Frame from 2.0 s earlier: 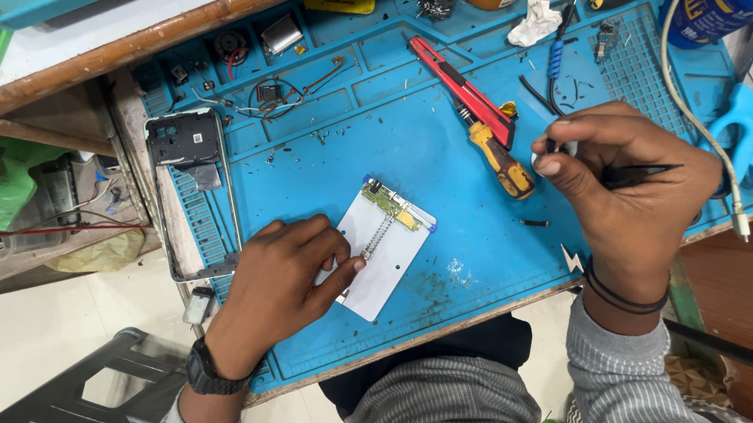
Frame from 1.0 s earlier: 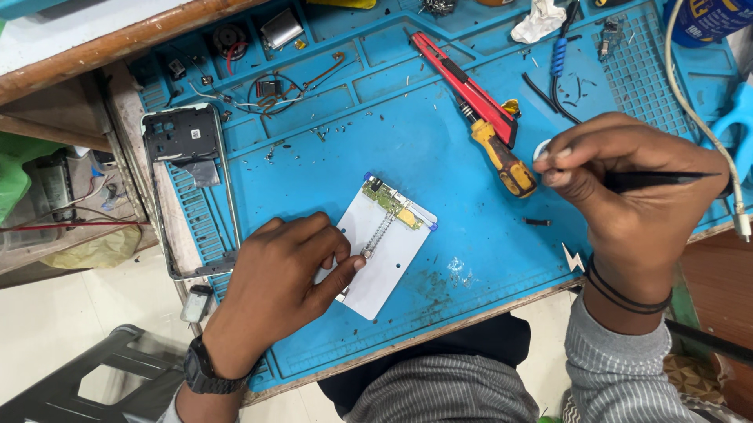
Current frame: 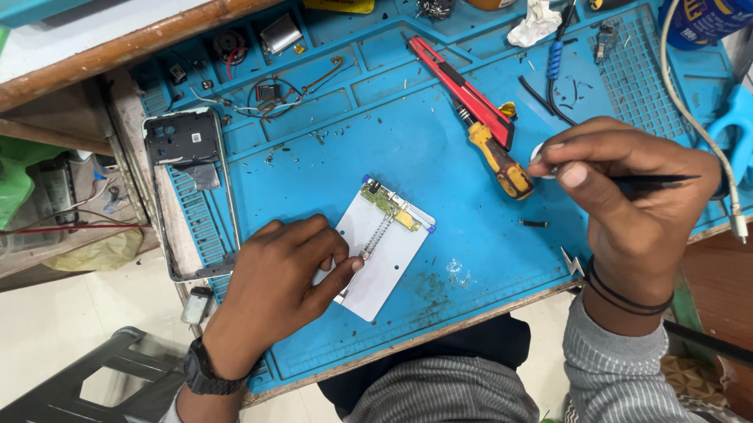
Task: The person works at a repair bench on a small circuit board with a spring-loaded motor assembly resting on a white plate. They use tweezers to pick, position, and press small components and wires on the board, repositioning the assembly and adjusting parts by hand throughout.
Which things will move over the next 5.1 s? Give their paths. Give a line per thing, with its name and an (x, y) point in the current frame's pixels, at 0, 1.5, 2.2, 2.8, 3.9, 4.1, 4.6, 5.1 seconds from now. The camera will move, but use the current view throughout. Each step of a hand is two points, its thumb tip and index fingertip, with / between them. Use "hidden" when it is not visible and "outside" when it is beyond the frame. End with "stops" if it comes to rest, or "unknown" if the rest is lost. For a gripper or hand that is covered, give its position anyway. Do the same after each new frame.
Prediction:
black tweezers: (629, 181) (563, 220) (551, 212) (576, 195) (509, 136) (513, 154) (632, 204) (495, 167)
white spring-clamp plate with small circuit board: (375, 249) (375, 246) (349, 218) (344, 212) (314, 193) stops
left hand: (356, 266)/(335, 267) (369, 253)/(355, 245) (365, 212)/(361, 202) (370, 207)/(362, 192) (371, 225)/(355, 203) (370, 231)/(356, 213) (375, 246)/(361, 225) (380, 257)/(362, 233)
right hand: (560, 164)/(556, 157) (605, 233)/(497, 226) (514, 227)/(495, 211) (540, 200)/(540, 178) (481, 195)/(496, 122) (514, 177)/(510, 132) (566, 220)/(623, 180) (477, 159)/(477, 136)

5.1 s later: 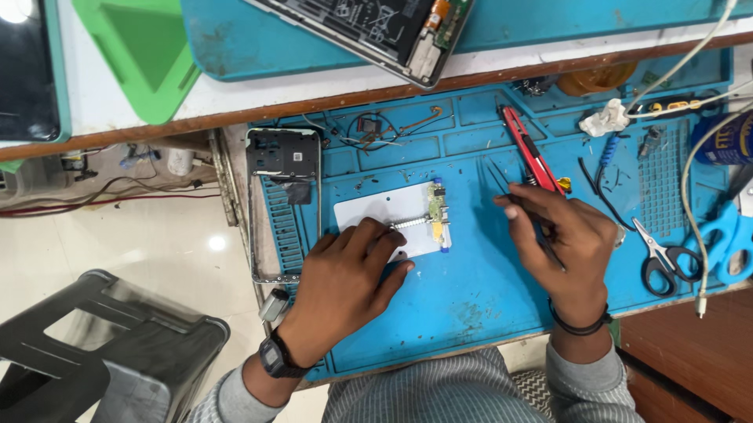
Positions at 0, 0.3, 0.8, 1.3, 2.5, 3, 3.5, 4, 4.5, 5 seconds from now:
black tweezers: (526, 215) (526, 210) (528, 208) hidden (538, 216) (603, 244) outside (745, 284) (636, 247) (507, 203)
left hand: (407, 268)/(395, 245) (402, 269)/(391, 246) (398, 265)/(388, 244) (391, 261)/(383, 239) (390, 264)/(381, 242) (389, 262)/(381, 243) (360, 261)/(359, 237) (352, 250)/(347, 234) (362, 265)/(356, 253) (374, 318)/(363, 300)
right hand: (511, 204)/(517, 185) (512, 199)/(515, 181) (515, 200)/(515, 181) outside/(739, 281) (507, 210)/(520, 191) (566, 215)/(580, 201) outside (750, 275)/outside (716, 251)/(710, 247) (499, 207)/(506, 184)

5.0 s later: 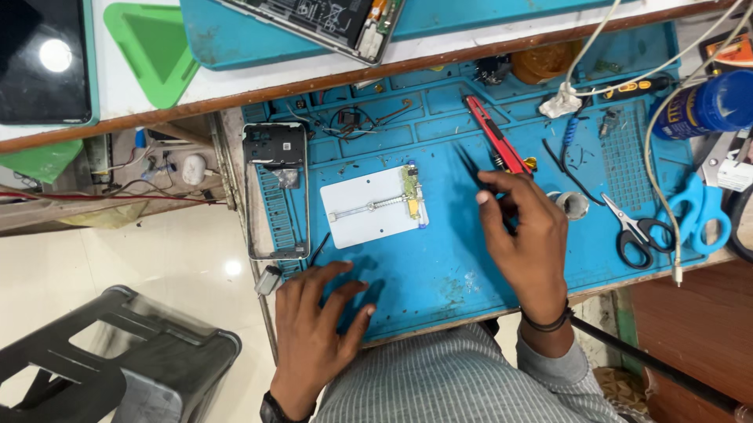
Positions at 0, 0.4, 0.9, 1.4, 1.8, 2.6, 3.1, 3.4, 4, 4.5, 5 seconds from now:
black tweezers: (488, 190) (484, 178) (483, 175) (481, 176) (481, 174) (526, 193) outside (739, 230) (459, 214) (450, 206) (453, 203)
left hand: (370, 306)/(358, 288) (359, 299)/(350, 284) (359, 297)/(349, 283) (355, 295)/(343, 284) (355, 295)/(343, 282) (352, 293)/(341, 278) (327, 290)/(319, 274) (323, 289)/(314, 274) (343, 291)/(332, 276) (338, 296)/(328, 281) (344, 296)/(332, 281)
right hand: (482, 194)/(486, 173) (475, 187)/(477, 164) (479, 181)/(478, 164) (480, 185)/(478, 165) (478, 184)/(477, 159) (528, 199)/(527, 193) (747, 267)/outside (736, 245)/outside (459, 223)/(459, 204) (444, 218)/(446, 198) (451, 216)/(450, 197)

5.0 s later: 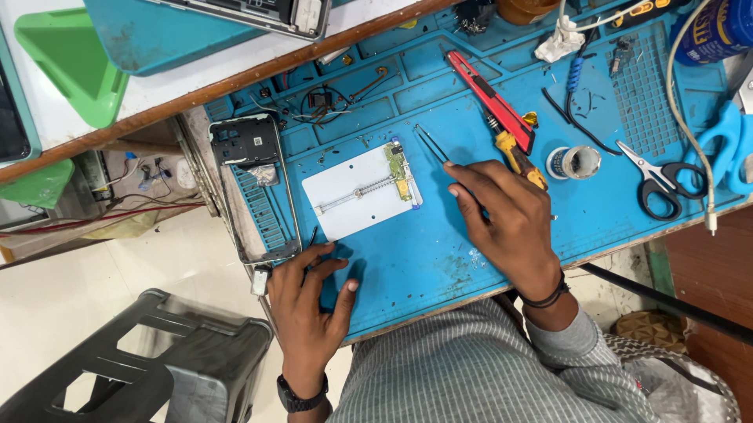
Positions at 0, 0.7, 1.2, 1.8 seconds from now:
black tweezers: (453, 173) (464, 166) (607, 189) outside
left hand: (354, 281)/(341, 267) (352, 279)/(341, 265) (332, 282)/(322, 268) (327, 280)/(318, 265)
right hand: (452, 187)/(449, 166) (468, 184)/(467, 162) outside outside

